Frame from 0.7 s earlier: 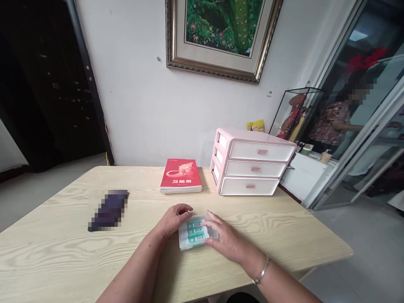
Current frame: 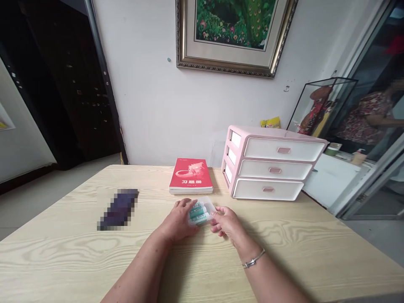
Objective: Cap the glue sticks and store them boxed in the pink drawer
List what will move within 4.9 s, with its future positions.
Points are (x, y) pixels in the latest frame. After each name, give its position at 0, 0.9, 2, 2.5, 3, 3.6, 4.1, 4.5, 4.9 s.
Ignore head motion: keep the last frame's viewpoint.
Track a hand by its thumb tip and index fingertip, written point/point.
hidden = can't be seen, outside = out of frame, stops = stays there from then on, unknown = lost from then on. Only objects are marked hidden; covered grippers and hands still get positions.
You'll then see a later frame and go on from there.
clear plastic box with hinged lid: (201, 212) (202, 211) (209, 213) (209, 215) (212, 218) (214, 218) (216, 221) (219, 239) (223, 250)
green and white glue stick: (198, 207) (197, 208) (205, 211) (205, 210) (208, 214) (210, 214) (212, 217) (217, 230) (220, 239)
green and white glue stick: (199, 213) (199, 213) (206, 216) (207, 216) (210, 219) (213, 219) (214, 223) (218, 240) (221, 252)
green and white glue stick: (201, 219) (201, 218) (208, 221) (209, 222) (212, 224) (214, 225) (217, 228) (219, 251) (221, 265)
left hand: (194, 228)/(197, 200) (196, 226)/(199, 202) (204, 229)/(206, 206) (201, 236)/(205, 206) (204, 239)/(208, 208) (202, 240)/(209, 209) (208, 239)/(212, 210) (210, 217)/(214, 216) (213, 214)/(214, 213)
right hand: (209, 210)/(215, 209) (209, 212)/(216, 208) (219, 212)/(214, 214) (209, 224)/(206, 230) (209, 225)/(205, 232) (210, 226)/(207, 232) (212, 224)/(209, 233) (235, 232)/(231, 240) (233, 247)/(226, 239)

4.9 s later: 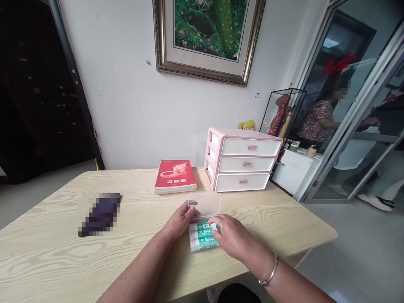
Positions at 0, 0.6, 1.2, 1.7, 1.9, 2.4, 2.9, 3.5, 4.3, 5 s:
green and white glue stick: (203, 226) (203, 226) (203, 226) (202, 222) (177, 203) stops
green and white glue stick: (204, 234) (204, 234) (204, 234) (204, 234) (204, 234) (200, 228) (200, 227) (194, 228) (177, 210) (172, 202)
green and white glue stick: (205, 242) (205, 242) (205, 242) (205, 242) (205, 242) (205, 242) (205, 242) (205, 242) (204, 243) (202, 228)
white glue stick cap: hidden hidden hidden hidden (215, 241) hidden hidden hidden hidden (216, 225)
white glue stick cap: hidden hidden (214, 232) (214, 232) (214, 232) hidden hidden hidden (184, 208) (181, 201)
white glue stick cap: hidden hidden hidden (209, 219) (182, 197) (183, 199) (180, 194) stops
left hand: (196, 204)/(197, 205) (196, 211)/(198, 208) (182, 209)/(183, 200) (202, 227)/(207, 214) (181, 206)/(180, 195) (172, 204)/(178, 196) (179, 206)/(182, 206) (192, 234)/(196, 226) (171, 215)/(175, 210) (190, 236)/(192, 218)
right hand: (214, 229)/(208, 224) (210, 231)/(203, 221) (212, 220)/(206, 211) (210, 214)/(207, 202) (216, 212)/(211, 207) (212, 228)/(207, 229) (207, 232)/(206, 231) (198, 231)/(192, 228) (208, 250)/(204, 241) (201, 229)/(200, 224)

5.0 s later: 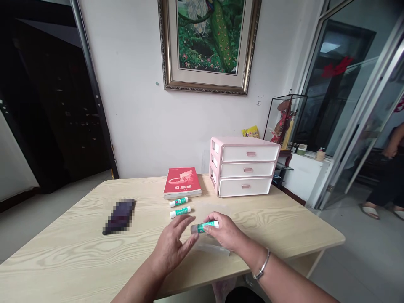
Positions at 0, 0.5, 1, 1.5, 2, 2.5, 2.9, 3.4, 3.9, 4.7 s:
clear plastic box with hinged lid: (213, 237) (215, 234) (248, 218) stops
green and white glue stick: (205, 227) (175, 221) (183, 218) (185, 209) (179, 202) (186, 213) (186, 215) (187, 215) (187, 214) (183, 211)
white glue stick cap: (216, 224) (183, 217) (190, 217) (193, 208) hidden hidden hidden hidden hidden (199, 202)
left hand: (194, 233)/(196, 218) (175, 225)/(176, 221) (181, 222)/(184, 216) (187, 212)/(185, 209) (184, 203)/(185, 201) (190, 218)/(190, 213) (193, 218)/(189, 221) (193, 216)/(188, 222) (193, 217)/(190, 222) (187, 215)/(187, 215)
right hand: (204, 228)/(204, 224) (218, 245)/(212, 246) (255, 226)/(245, 217) (195, 206)/(190, 202) (185, 205)/(182, 212) (190, 202)/(189, 212) (192, 207)/(189, 209) (193, 208)/(192, 213) (193, 205)/(192, 210) (202, 196)/(202, 196)

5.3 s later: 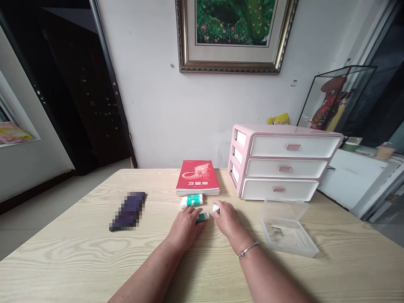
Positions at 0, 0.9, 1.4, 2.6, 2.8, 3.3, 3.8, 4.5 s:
green and white glue stick: (193, 203) (198, 202) (205, 207) (193, 200) (190, 200) (197, 207) stops
white glue stick cap: (201, 201) (202, 201) (217, 208) (226, 201) (226, 205) (221, 210) (219, 211) (219, 212)
left hand: (203, 221)/(204, 209) (193, 206)/(193, 205) (207, 206)/(199, 203) (196, 202)/(195, 200) (191, 204)/(192, 198) (191, 201)/(197, 197) (186, 201)/(186, 198) (188, 203)/(188, 202)
right hand: (217, 211)/(212, 202) (227, 200)/(223, 194) (221, 197)/(213, 204) (230, 196)/(228, 193) (227, 202)/(226, 196) (221, 209)/(219, 200) (223, 206)/(219, 200) (224, 204)/(220, 200)

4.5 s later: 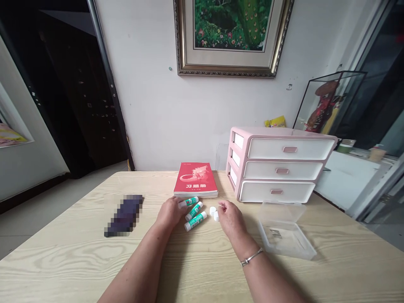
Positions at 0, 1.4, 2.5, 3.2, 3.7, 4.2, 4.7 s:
green and white glue stick: (188, 202) (207, 224) (191, 204) (194, 207) (192, 203) stops
white glue stick cap: (196, 199) hidden (206, 226) stops
left hand: (186, 206)/(185, 205) (220, 230)/(216, 231) (190, 206)/(194, 200) (193, 209)/(195, 204) (190, 200)/(190, 198) (163, 168)/(176, 207) (156, 168)/(163, 210)
right hand: (222, 207)/(218, 202) (216, 212)/(209, 214) (206, 230)/(203, 224) (210, 222)/(205, 217) (208, 206)/(206, 209) (225, 168)/(223, 201) (226, 166)/(224, 201)

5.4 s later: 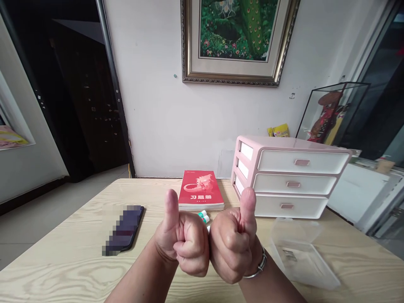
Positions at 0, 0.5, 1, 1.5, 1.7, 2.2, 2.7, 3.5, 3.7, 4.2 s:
white glue stick cap: (212, 243) (212, 243) (212, 243) (212, 243) (212, 243) (212, 243) (213, 241) (221, 225) (219, 225) (214, 228)
left hand: (170, 190)/(174, 243) (173, 199)/(172, 262) (174, 190)/(176, 239) (174, 192)/(176, 244) (176, 197)/(177, 253) (190, 222)/(188, 225) (204, 243)/(201, 238) (208, 238)/(208, 235) (211, 240)/(210, 243) (209, 239)/(209, 239)

